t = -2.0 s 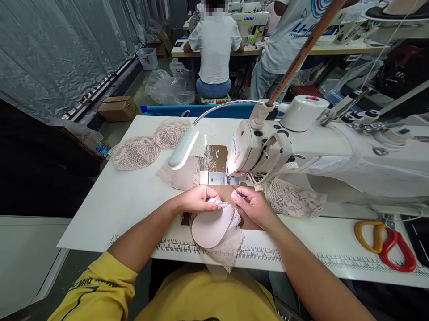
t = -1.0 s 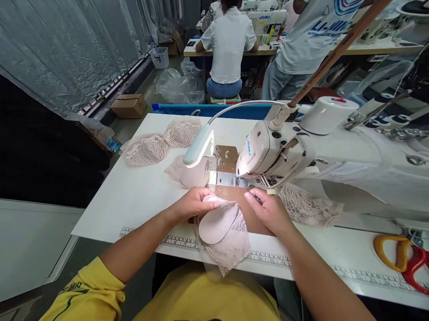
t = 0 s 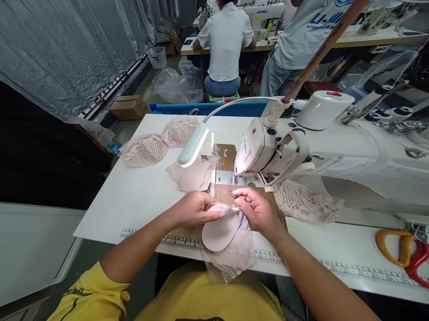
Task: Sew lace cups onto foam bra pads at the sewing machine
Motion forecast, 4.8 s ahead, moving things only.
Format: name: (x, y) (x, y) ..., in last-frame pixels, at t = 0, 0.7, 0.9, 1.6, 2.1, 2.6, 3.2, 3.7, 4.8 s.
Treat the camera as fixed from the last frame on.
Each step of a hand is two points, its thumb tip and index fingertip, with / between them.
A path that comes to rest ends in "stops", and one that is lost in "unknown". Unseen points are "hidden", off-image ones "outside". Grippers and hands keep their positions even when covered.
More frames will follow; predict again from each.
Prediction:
pink lace cup with foam pad: (227, 239) (248, 238) stops
pink lace cup with foam pad: (191, 175) (188, 207) (185, 208) (194, 210) (196, 217) (198, 218) (196, 215) (201, 215) (204, 218)
small metal thread snips: (237, 195) (238, 194) (225, 197) (231, 200) (230, 190) (231, 198) (231, 191) (231, 187) (231, 200)
left hand: (224, 211)/(213, 216) (207, 185)/(203, 188) (207, 186)/(204, 189) (212, 201)/(216, 179) (222, 202)/(219, 206) (225, 204)/(222, 208) (206, 197)/(206, 196) (220, 200)/(218, 201) (224, 202)/(218, 209)
right hand: (235, 202)/(231, 198) (228, 200)/(226, 191) (214, 198)/(222, 204) (222, 202)/(225, 208) (232, 193)/(223, 189) (225, 196)/(223, 196) unknown

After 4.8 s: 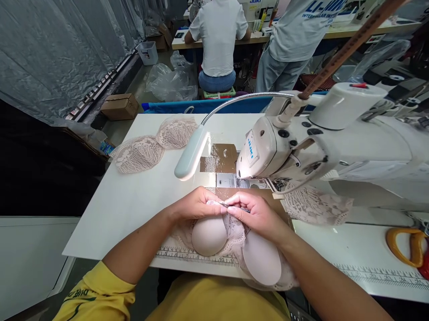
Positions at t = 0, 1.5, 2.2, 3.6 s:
pink lace cup with foam pad: (262, 257) (167, 129) (175, 137) (175, 137)
pink lace cup with foam pad: (208, 232) (128, 151) (136, 156) (136, 156)
pink lace cup with foam pad: (316, 206) hidden (329, 211) outside
small metal thread snips: (235, 207) hidden (312, 214) (196, 259)
left hand: (229, 211)/(221, 218) (122, 146)/(121, 146) (174, 184)/(175, 169) (188, 277)/(188, 256)
right hand: (229, 207)/(224, 206) (175, 149)/(166, 143) (310, 215)/(306, 209) (199, 266)/(202, 264)

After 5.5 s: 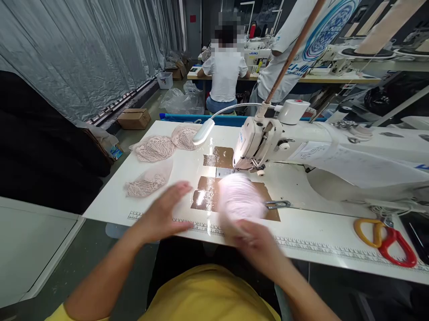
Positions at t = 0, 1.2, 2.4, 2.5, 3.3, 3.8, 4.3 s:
pink lace cup with foam pad: (239, 202) (222, 230) (214, 204) (212, 205) (212, 201) (225, 200) (210, 167)
left hand: (190, 221)/(192, 190) (210, 239)/(209, 245) (209, 225)/(212, 196) (214, 220)/(215, 212) (215, 204)/(212, 209) (228, 203)/(223, 209) (221, 176)/(219, 183)
right hand: (227, 237)/(229, 241) (231, 227)/(229, 207) (219, 219)/(219, 224) (217, 218)/(218, 224) (224, 206)/(221, 199) (228, 199)/(231, 208) (251, 188)/(245, 191)

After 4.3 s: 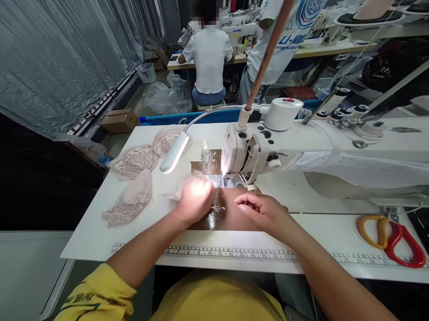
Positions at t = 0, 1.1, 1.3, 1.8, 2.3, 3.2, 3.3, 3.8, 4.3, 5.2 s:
pink lace cup with foam pad: (191, 188) (206, 187) (205, 188) (204, 186) (189, 192) (184, 195) (184, 194) (142, 207) stops
pink lace cup with foam pad: (130, 201) (130, 201) (130, 201) (130, 201) (130, 201) (231, 228) (260, 245) (210, 250) (213, 253) (211, 244)
left hand: (209, 190)/(207, 198) (222, 192)/(227, 188) (223, 194)/(228, 187) (220, 191)/(223, 180) (181, 196)/(179, 179) (195, 221)/(197, 209) (195, 218)/(195, 207) (188, 290)/(198, 238) outside/(210, 249) (183, 240)/(195, 233)
right hand: (241, 204)/(236, 206) (238, 197)/(226, 190) (238, 199)/(226, 194) (237, 198)/(225, 191) (234, 197)/(226, 191) (239, 247)/(226, 220) (293, 272)/(273, 239) (220, 287)/(220, 292) (212, 264)/(214, 266) (229, 240)/(222, 247)

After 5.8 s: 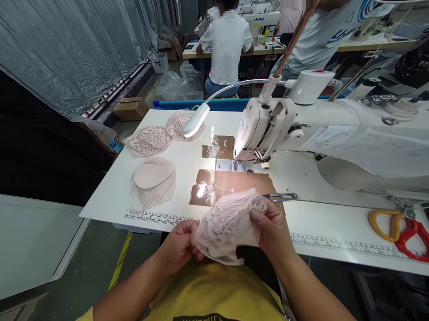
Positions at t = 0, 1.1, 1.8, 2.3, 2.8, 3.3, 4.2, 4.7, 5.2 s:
pink lace cup with foam pad: (228, 225) (225, 228) (213, 214) (211, 175) (210, 181) (211, 175) (218, 197) (220, 209) (216, 201)
left hand: (205, 236)/(198, 239) (224, 207)/(223, 209) (201, 174)/(197, 179) (227, 180)/(228, 185) (231, 177)/(233, 179) (232, 172)/(237, 171) (216, 193)/(230, 200) (235, 188)/(239, 181) (228, 182)/(236, 170)
right hand: (247, 213)/(248, 214) (233, 200)/(238, 208) (250, 188)/(249, 196) (246, 181)/(235, 182) (244, 184)/(233, 179) (247, 184)/(234, 175) (246, 183)/(235, 179) (247, 182)/(236, 175) (246, 179)/(236, 173)

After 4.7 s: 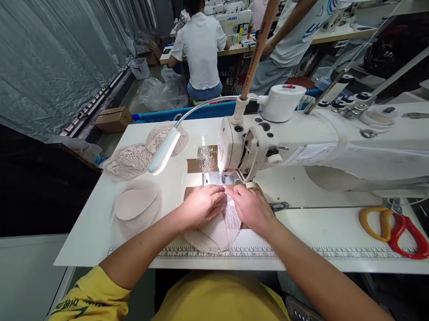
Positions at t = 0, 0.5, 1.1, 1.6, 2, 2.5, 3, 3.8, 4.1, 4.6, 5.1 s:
pink lace cup with foam pad: (214, 223) (210, 212) (200, 202) (200, 202) (199, 202) (198, 201) (199, 200) (196, 176) (197, 175) (204, 201) (204, 202)
left hand: (224, 207)/(228, 197) (217, 200)/(224, 184) (215, 204)/(213, 206) (213, 207)/(218, 208) (216, 210)/(225, 208) (215, 211)/(226, 206) (214, 208)/(225, 199) (215, 185)/(223, 180) (213, 185)/(222, 178) (214, 192)/(214, 190) (218, 197)/(224, 189)
right hand: (236, 197)/(225, 189) (235, 193)/(225, 187) (239, 196)/(229, 195) (243, 219)/(228, 215) (244, 219)/(227, 213) (244, 214)/(228, 210) (241, 211)/(230, 210) (235, 193)/(223, 186) (234, 193)/(223, 188) stops

